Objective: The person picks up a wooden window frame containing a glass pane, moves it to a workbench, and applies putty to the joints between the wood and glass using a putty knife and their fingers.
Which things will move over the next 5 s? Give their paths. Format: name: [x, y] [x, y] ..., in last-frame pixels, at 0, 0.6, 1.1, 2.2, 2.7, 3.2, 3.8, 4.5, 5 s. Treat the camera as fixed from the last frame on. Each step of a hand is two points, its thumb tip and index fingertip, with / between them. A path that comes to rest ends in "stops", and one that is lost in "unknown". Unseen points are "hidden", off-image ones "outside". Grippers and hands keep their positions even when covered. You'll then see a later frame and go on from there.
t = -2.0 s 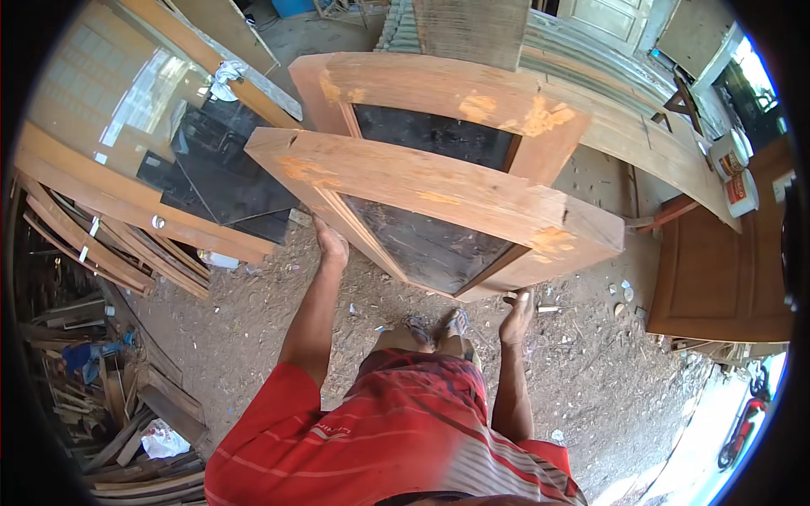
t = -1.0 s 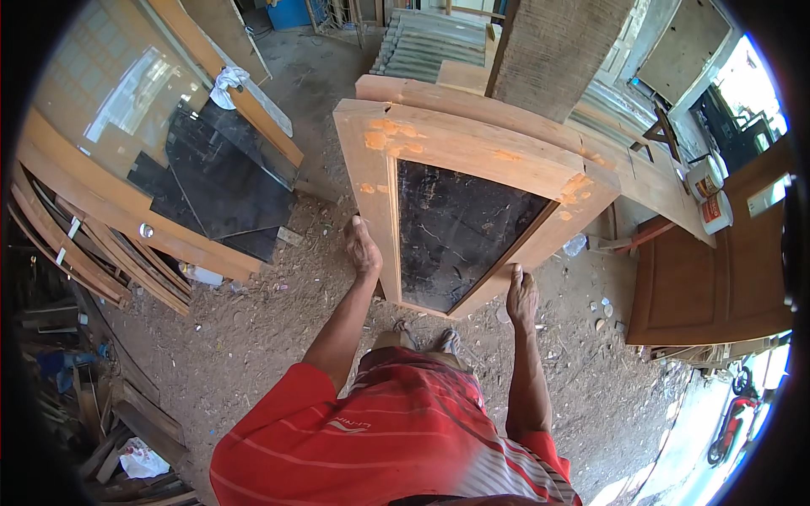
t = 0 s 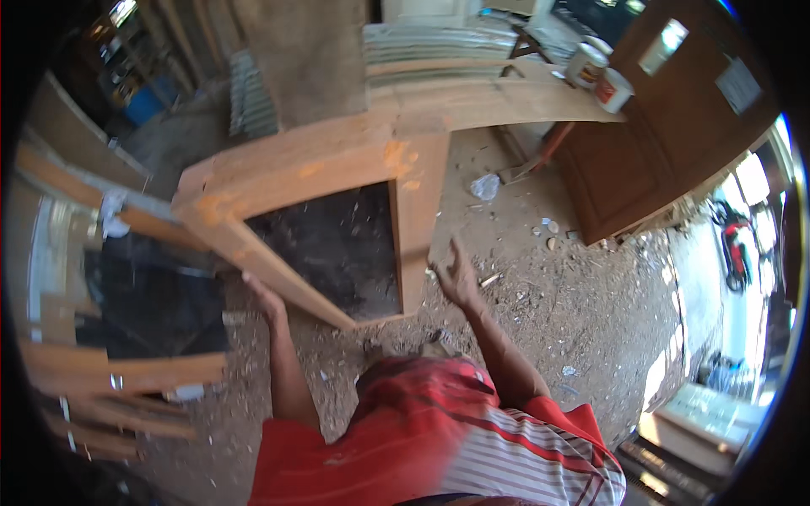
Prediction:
wooden glazed window frame with orange putty patches: [342, 243] [337, 250] [360, 256] stops
left hand: [245, 274]/[254, 266] [243, 266]/[248, 263] [278, 342]/[277, 344] [380, 463]/[387, 462] [321, 499]/[328, 495] [289, 505]/[295, 500] [309, 494]/[323, 491] outside/[193, 505] outside
right hand: [430, 262]/[456, 238] [422, 232]/[427, 208] [466, 209]/[450, 202] [342, 453]/[333, 448] [274, 486]/[255, 471] [209, 505]/[212, 505] outside [175, 503]/[178, 500] [140, 497]/[150, 495]

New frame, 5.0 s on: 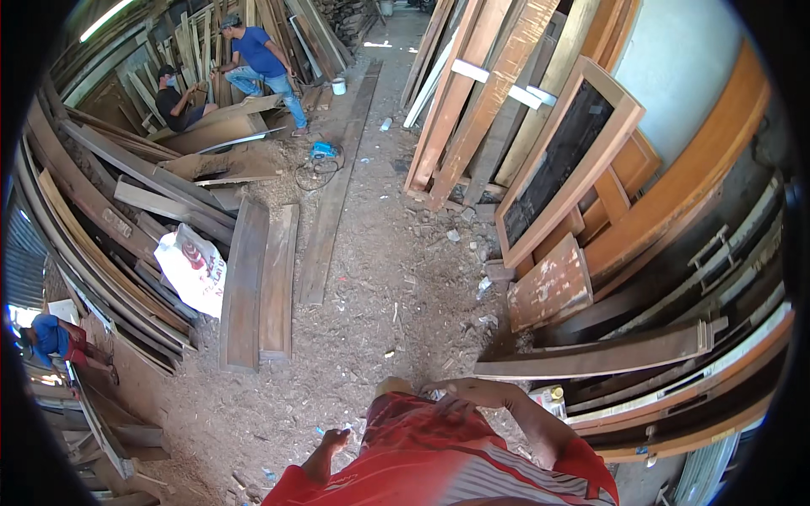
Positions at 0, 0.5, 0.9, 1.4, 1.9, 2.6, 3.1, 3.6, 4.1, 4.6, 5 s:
plain wooden window frame with glass pane: [557, 158] [557, 158] [557, 158] [557, 158] [557, 158] [561, 162] [524, 170] [527, 180] [446, 318] [289, 286] [275, 280]
left hand: [352, 428]/[346, 442] [340, 279]/[331, 277] [469, 143]/[466, 138] [510, 182]/[512, 186] [574, 76]/[570, 69] [554, 66]/[560, 74] [509, 108]/[513, 113] [520, 106]/[523, 117] [539, 223]/[538, 240] [346, 310]/[347, 323] [276, 344]/[291, 345]
right hand: [442, 395]/[433, 394] [445, 303]/[450, 305] [483, 270]/[466, 280] [591, 192]/[596, 182] [608, 112]/[626, 112] [602, 108]/[626, 105] [558, 153]/[571, 172] [556, 173]/[559, 193] [354, 269]/[366, 299] [284, 198]/[267, 220] [253, 254]/[243, 269]

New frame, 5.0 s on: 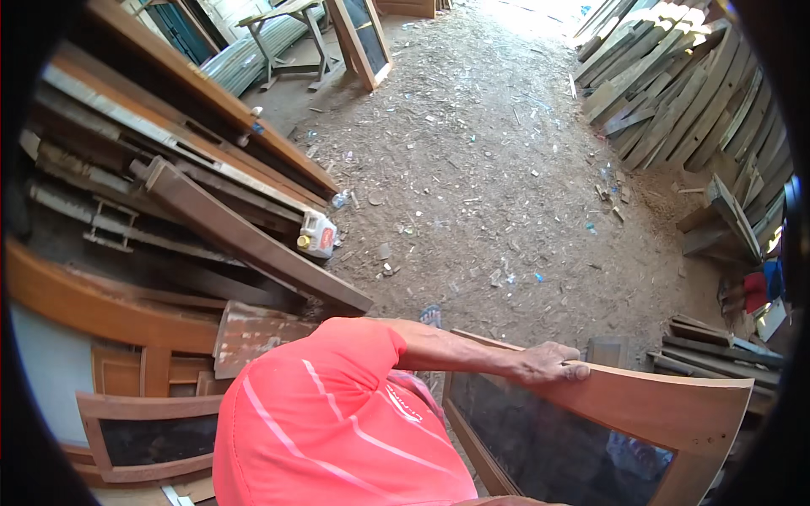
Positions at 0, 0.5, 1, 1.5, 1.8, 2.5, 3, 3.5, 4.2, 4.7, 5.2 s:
plain wooden window frame with glass pane: [557, 443] [664, 295] [611, 36] outside outside outside outside outside outside outside outside
left hand: [586, 374]/[563, 373] [623, 158]/[609, 189] [523, 100]/[521, 107] [489, 30]/[500, 41] [487, 4]/[504, 9] outside outside outside outside outside outside/[357, 5]
right hand: [582, 471]/[594, 453] [692, 380]/[693, 370] [695, 61]/[693, 71] [626, 32]/[628, 41] outside/[592, 2] outside outside outside outside outside outside

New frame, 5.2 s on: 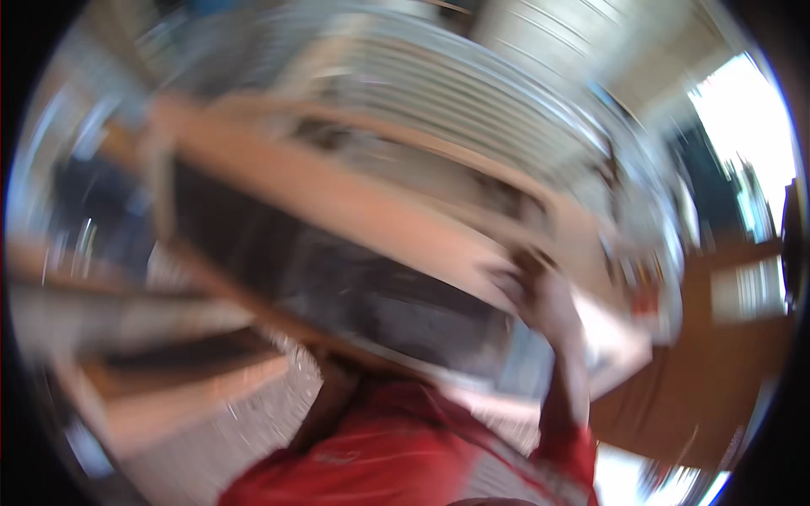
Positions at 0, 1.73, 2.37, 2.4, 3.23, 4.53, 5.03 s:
plain wooden window frame with glass pane: [335, 285] [420, 277] [418, 272] [415, 273] [488, 272] stops
putty knife with wooden handle: hidden [621, 253] [626, 289] [628, 293] [563, 410] [587, 370] [596, 392]
left hand: [306, 339]/[339, 325] [304, 323]/[329, 316] [299, 308]/[313, 304] [296, 308]/[311, 304] [563, 383]/[583, 352] [564, 374]/[579, 344] [557, 377]/[578, 346]
right hand: [495, 278]/[489, 265] [537, 232]/[545, 223] [615, 292]/[621, 285] [617, 296]/[627, 287] [544, 420]/[545, 415] [571, 391]/[591, 373] [587, 406]/[599, 395]

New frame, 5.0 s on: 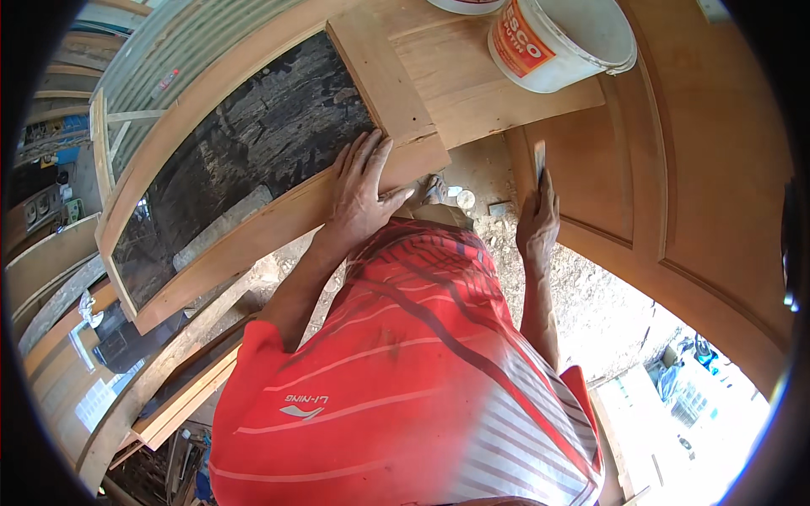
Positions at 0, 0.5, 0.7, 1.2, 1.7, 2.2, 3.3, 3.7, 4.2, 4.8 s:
putty knife with wooden handle: [540, 167] [519, 101] [487, 81] [492, 91] stops
left hand: [405, 192]/[386, 138] [345, 217]/[325, 170] [342, 209]/[322, 168] [312, 216]/[319, 177] [322, 211]/[325, 183] [323, 207]/[326, 179] [325, 205]/[325, 176] [328, 208]/[328, 178] [357, 223]/[347, 167] [425, 121]/[440, 117]
right hand: [535, 195]/[547, 170] [520, 130]/[526, 107] [505, 103]/[509, 82] [578, 34]/[578, 33] [576, 38]/[574, 37] [557, 40]/[552, 33] [532, 45]/[531, 44] [534, 55]/[529, 44] [595, 23]/[590, 14] [441, 155]/[443, 147]

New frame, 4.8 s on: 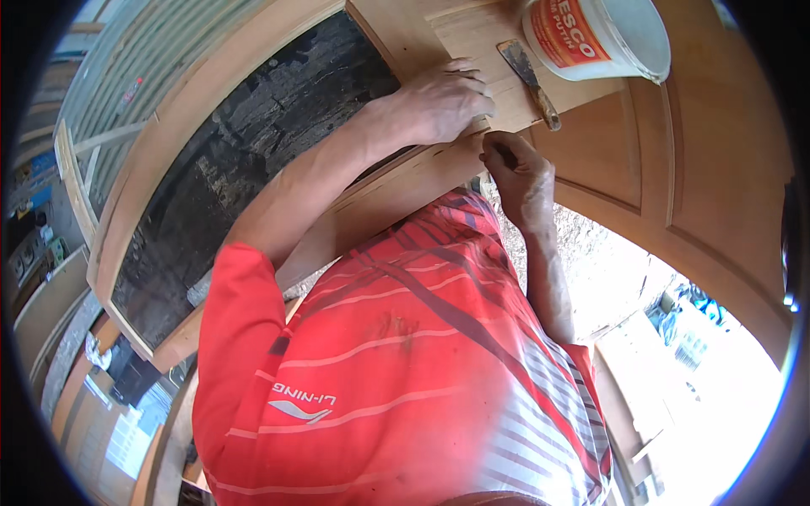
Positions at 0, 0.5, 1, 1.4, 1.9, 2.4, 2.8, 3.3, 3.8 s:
left hand: [463, 112]/[477, 108] [474, 116]/[485, 122] [473, 119]/[480, 126] [471, 116]/[480, 123] [471, 115]/[479, 123] [478, 115]/[483, 124] [482, 118]/[484, 122] [472, 107]/[488, 125] [475, 113]/[483, 124]
right hand: [487, 151]/[486, 141] [475, 152]/[477, 139] [481, 144]/[486, 132] [484, 146]/[490, 132] [477, 162]/[492, 132] [461, 166]/[484, 130] [448, 169]/[481, 133] [452, 159]/[478, 121] [435, 198]/[456, 152]

